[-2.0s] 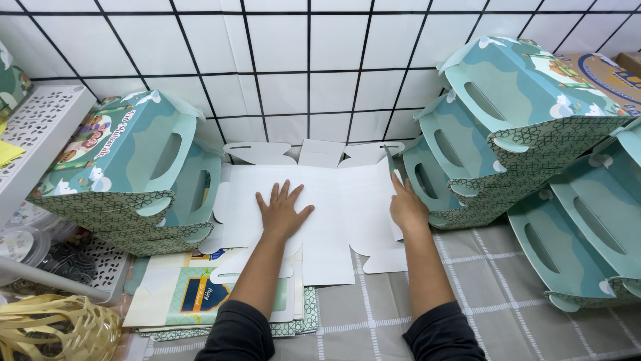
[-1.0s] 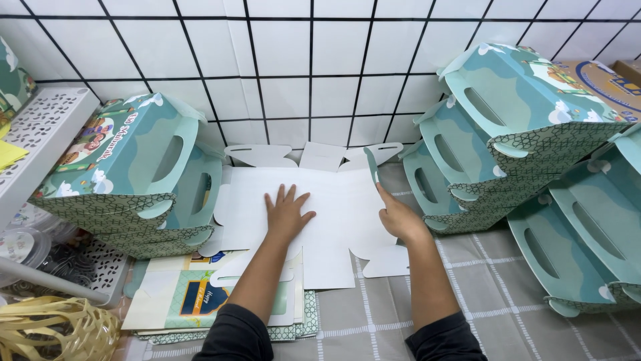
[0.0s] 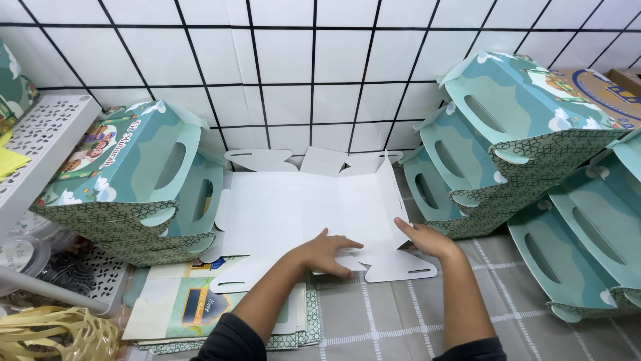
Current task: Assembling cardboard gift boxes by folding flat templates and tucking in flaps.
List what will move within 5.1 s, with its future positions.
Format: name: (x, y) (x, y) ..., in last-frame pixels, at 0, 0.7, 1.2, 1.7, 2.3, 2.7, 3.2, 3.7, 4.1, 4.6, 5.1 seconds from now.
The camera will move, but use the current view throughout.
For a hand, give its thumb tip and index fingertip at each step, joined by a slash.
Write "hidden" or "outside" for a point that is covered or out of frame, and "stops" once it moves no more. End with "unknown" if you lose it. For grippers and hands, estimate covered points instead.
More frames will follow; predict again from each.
teal and white cardboard gift box template: (319, 214) (325, 208) (320, 208) (321, 206) (312, 205) (312, 204) (313, 205) (311, 207) (312, 206) (317, 208) (329, 205)
left hand: (353, 278)/(360, 247) (322, 228)/(328, 228) (317, 230)/(325, 231) (314, 228)/(324, 227) (316, 230)/(327, 228) (315, 231)/(327, 230) (339, 234)/(346, 224) (297, 225)/(279, 206) (267, 228)/(243, 210) (260, 224)/(234, 211) (287, 210)/(273, 200)
right hand: (397, 217)/(413, 229) (446, 212)/(408, 242) (385, 239)/(400, 205) (383, 231)/(421, 216) (345, 240)/(390, 209) (339, 244)/(375, 210) (344, 241)/(388, 210) (345, 241)/(376, 210) (348, 240)/(389, 212) (358, 236)/(403, 214) (358, 236)/(400, 214)

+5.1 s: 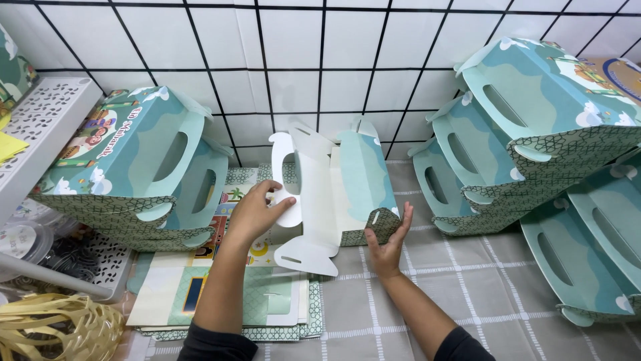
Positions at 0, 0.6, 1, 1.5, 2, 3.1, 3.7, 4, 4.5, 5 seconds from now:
teal and white cardboard gift box template: (335, 196) (336, 196) (337, 195) (331, 194) (330, 195) (335, 189) (340, 183) (338, 182) (337, 180) (340, 186)
left hand: (292, 200)/(278, 189) (308, 210)/(288, 178) (300, 219)/(294, 182) (303, 269)/(317, 218) (314, 283)/(328, 231) (303, 225)/(306, 206) (340, 211)/(340, 197) (339, 210)/(339, 192) (340, 218)/(351, 190) (373, 256)/(364, 214)
right hand: (365, 229)/(410, 207) (365, 229)/(407, 205) (365, 228)/(404, 203) (364, 229)/(402, 203) (366, 227)/(402, 203) (366, 227)/(401, 202) (366, 228)/(400, 203) (358, 233)/(388, 203) (350, 241)/(377, 208) (340, 238)/(386, 220)

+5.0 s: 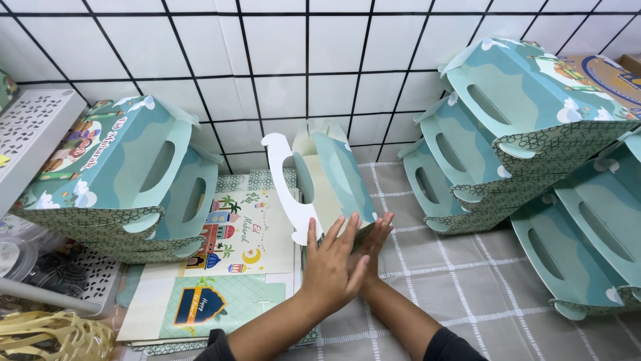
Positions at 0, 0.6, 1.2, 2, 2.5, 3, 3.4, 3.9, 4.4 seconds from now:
teal and white cardboard gift box template: (330, 191) (349, 192) (335, 203) (343, 183) (346, 183) (342, 186) (343, 186) (344, 186) (351, 184)
left hand: (365, 259)/(354, 217) (273, 197)/(228, 164) (277, 180)/(266, 171) (300, 195)/(296, 183) (294, 220)/(299, 215) (316, 247)/(284, 182) (324, 247)/(306, 188) (315, 212)/(306, 184) (297, 207)/(289, 171)
right hand: (333, 243)/(377, 222) (350, 230)/(416, 203) (362, 238)/(396, 192) (354, 203)/(387, 177) (349, 207)/(382, 180) (347, 210)/(382, 181) (335, 236)/(352, 201) (326, 249)/(327, 228) (327, 247)/(335, 230)

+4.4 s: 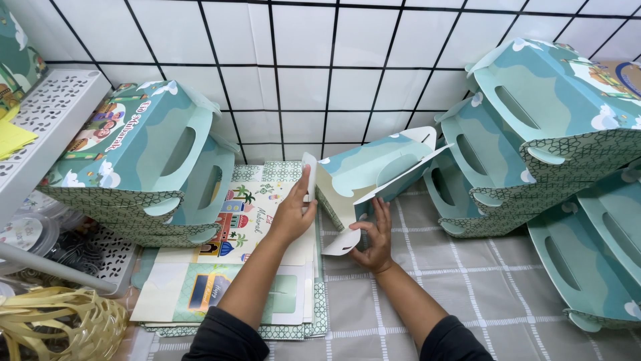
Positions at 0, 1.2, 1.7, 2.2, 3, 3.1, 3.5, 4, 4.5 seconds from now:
left hand: (313, 201)/(308, 163) (339, 185)/(314, 165) (343, 202)/(316, 175) (342, 206)/(315, 166) (341, 207)/(327, 176) (343, 206)/(326, 180) (339, 201)/(321, 186) (345, 198)/(326, 175) (337, 193)/(321, 170)
right hand: (342, 243)/(350, 227) (341, 247)/(351, 231) (339, 247)/(352, 230) (340, 247)/(351, 228) (340, 247)/(350, 226) (339, 246)/(349, 226) (336, 243)/(350, 228) (358, 223)/(384, 217) (372, 223)/(393, 218)

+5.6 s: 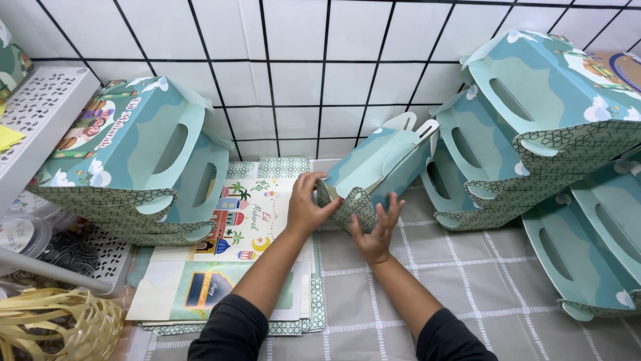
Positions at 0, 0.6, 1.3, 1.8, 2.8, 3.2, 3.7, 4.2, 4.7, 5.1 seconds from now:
teal and white cardboard gift box template: (373, 172) (370, 174) (369, 173) (373, 171) (351, 185) (344, 206) (325, 212) stops
left hand: (342, 198)/(326, 174) (332, 192)/(320, 172) (340, 193)/(322, 179) (354, 208)/(331, 172) (316, 211)/(287, 145) (288, 223)/(279, 158) (253, 206)/(268, 177) (244, 207)/(266, 177) (244, 198)/(260, 166) (252, 186)/(256, 163)
right hand: (354, 216)/(376, 203) (364, 209)/(393, 200) (347, 222)/(360, 201) (343, 224)/(358, 197) (370, 212)/(410, 191) (405, 218)/(402, 193) (387, 239)/(409, 172) (375, 235)/(391, 181) (379, 220)/(392, 191) (387, 207)/(399, 190)

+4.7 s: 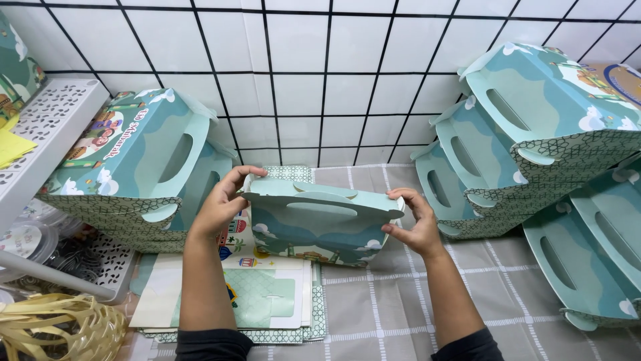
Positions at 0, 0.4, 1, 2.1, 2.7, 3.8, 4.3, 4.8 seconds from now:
teal and white cardboard gift box template: (322, 221) (324, 219) (328, 221) (326, 219) (320, 215) (325, 217) (341, 204) (350, 206)
left hand: (247, 206)/(262, 174) (255, 194)/(258, 172) (267, 185)/(263, 184) (266, 190)/(268, 177) (258, 177)/(255, 161) (331, 214)/(323, 182) (366, 246)/(368, 225) (362, 255)/(355, 223)
right hand: (378, 227)/(391, 199) (386, 214)/(398, 197) (387, 222)/(400, 204) (385, 210)/(401, 181) (383, 225)/(388, 191) (379, 218)/(385, 205) (373, 233)/(370, 213) (365, 236)/(358, 218)

